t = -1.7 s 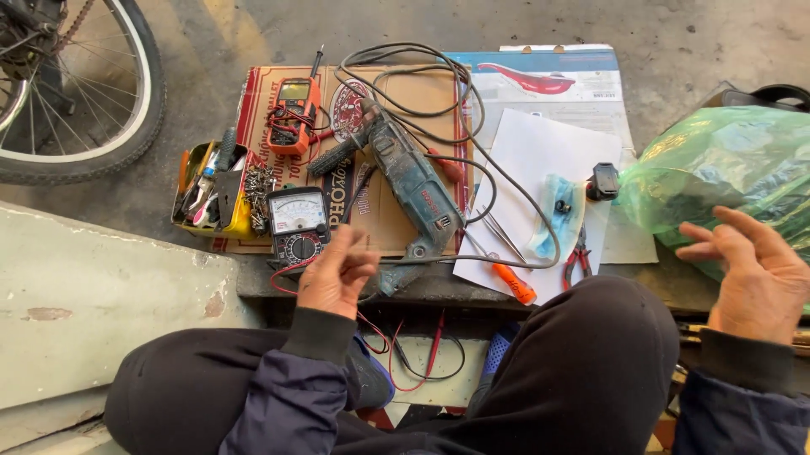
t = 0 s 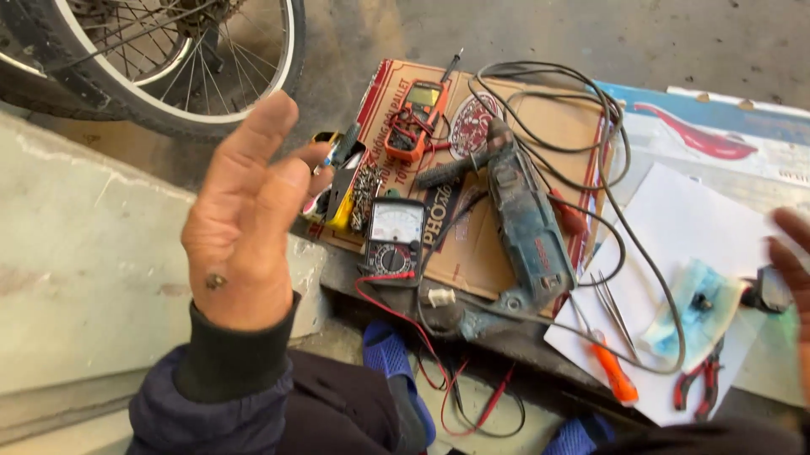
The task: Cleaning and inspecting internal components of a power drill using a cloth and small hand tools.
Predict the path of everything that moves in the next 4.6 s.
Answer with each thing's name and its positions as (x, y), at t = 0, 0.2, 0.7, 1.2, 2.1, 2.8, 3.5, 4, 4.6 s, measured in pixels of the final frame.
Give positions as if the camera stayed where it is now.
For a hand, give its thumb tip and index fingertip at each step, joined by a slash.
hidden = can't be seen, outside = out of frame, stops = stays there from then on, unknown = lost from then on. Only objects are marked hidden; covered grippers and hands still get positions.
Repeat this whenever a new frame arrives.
left hand: (296, 182)/(275, 110) (332, 160)/(324, 104) (431, 156)/(421, 167) (511, 420)/(509, 297) unknown
right hand: outside/(790, 222) (720, 239)/(723, 192) (648, 173)/(591, 188) unknown

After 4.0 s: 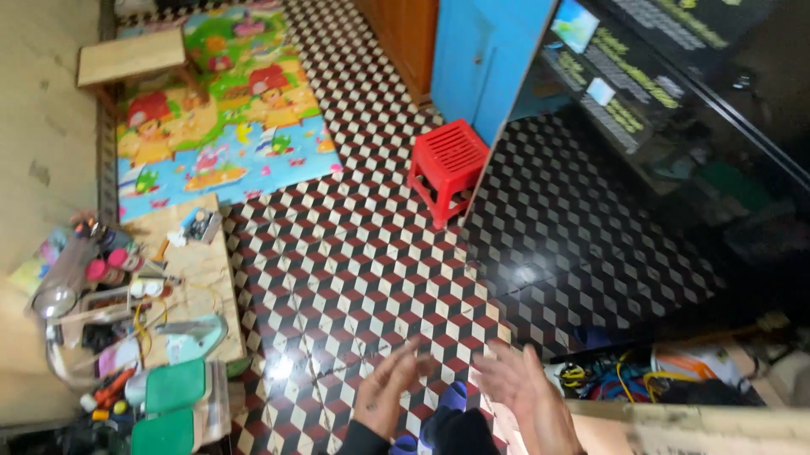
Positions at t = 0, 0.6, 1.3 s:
left hand: (408, 357)/(415, 341) (303, 367)/(364, 336) (405, 450)/(447, 453)
right hand: (535, 349)/(493, 353) (501, 342)/(448, 328) outside

